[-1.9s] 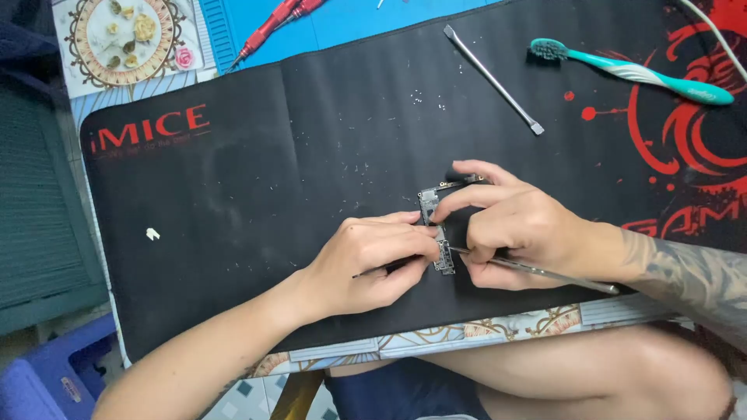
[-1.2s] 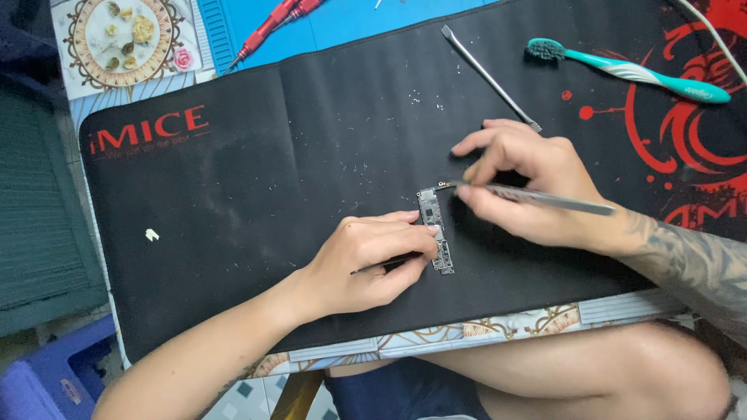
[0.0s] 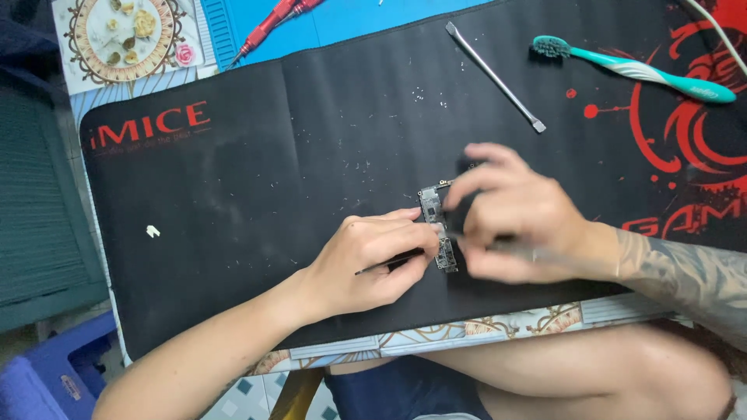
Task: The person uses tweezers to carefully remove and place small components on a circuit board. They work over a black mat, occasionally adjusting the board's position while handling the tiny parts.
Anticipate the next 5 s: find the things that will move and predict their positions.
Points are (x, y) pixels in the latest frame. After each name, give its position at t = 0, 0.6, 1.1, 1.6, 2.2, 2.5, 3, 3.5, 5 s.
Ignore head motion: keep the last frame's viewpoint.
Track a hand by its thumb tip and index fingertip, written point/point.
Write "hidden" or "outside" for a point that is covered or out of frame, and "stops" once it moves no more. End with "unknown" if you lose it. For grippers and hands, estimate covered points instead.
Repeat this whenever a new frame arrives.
silver perforated tweezers: (531, 253) (534, 280) (527, 290) (538, 269) (542, 280) (538, 272) (531, 282) (540, 284) (505, 160)
right hand: (457, 241)/(489, 250) (463, 253)/(495, 268) (461, 259)/(496, 268) (472, 251)/(495, 267) (474, 261)/(507, 277) (471, 253)/(502, 264) (470, 261)/(502, 270) (468, 272)/(504, 278) (461, 137)/(452, 133)

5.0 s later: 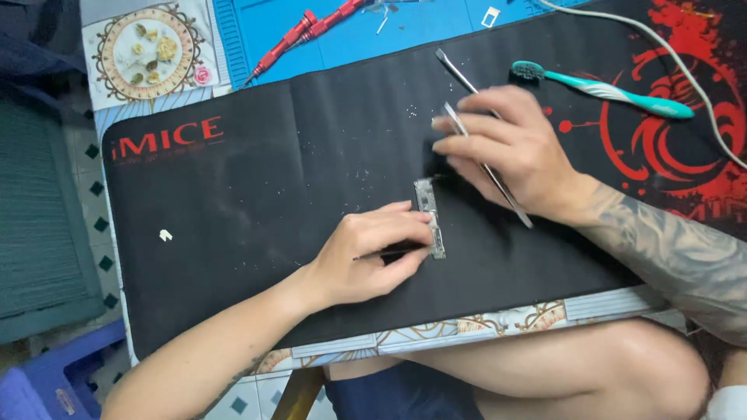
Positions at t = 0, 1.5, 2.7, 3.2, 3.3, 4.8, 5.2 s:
L-shaped phone circuit board: (431, 218) (400, 181) (414, 197) (439, 231) stops
silver perforated tweezers: (488, 167) (469, 189) (471, 167) (479, 189) (483, 183) (521, 185) (515, 195)
thin black tool: (391, 251) (371, 185) (369, 201) (377, 224) stops
left hand: (426, 248)/(427, 249) (404, 164)/(405, 157) (397, 185)/(409, 182) (410, 210)/(428, 211) (415, 213)/(430, 213) stops
right hand: (449, 147)/(441, 143) (442, 182)/(442, 183) (425, 154)/(415, 161) (424, 177)/(419, 187) (431, 166)/(413, 175) (452, 208)/(462, 213) (448, 211)/(459, 219)

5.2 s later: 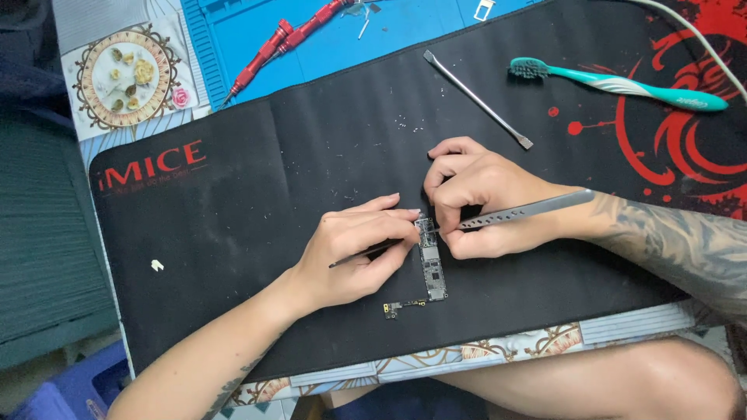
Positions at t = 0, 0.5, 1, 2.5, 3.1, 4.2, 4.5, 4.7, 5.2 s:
silver perforated tweezers: (514, 213) (509, 219) (511, 223) (512, 224) (511, 224) (511, 231) stops

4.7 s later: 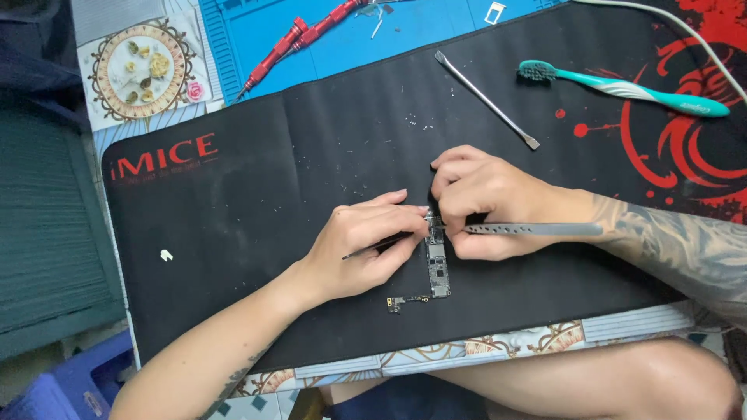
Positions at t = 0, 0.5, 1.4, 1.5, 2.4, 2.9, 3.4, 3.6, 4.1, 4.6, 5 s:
silver perforated tweezers: (519, 229) (517, 231) (518, 235) (517, 235) (517, 238) (519, 237) (518, 244) stops

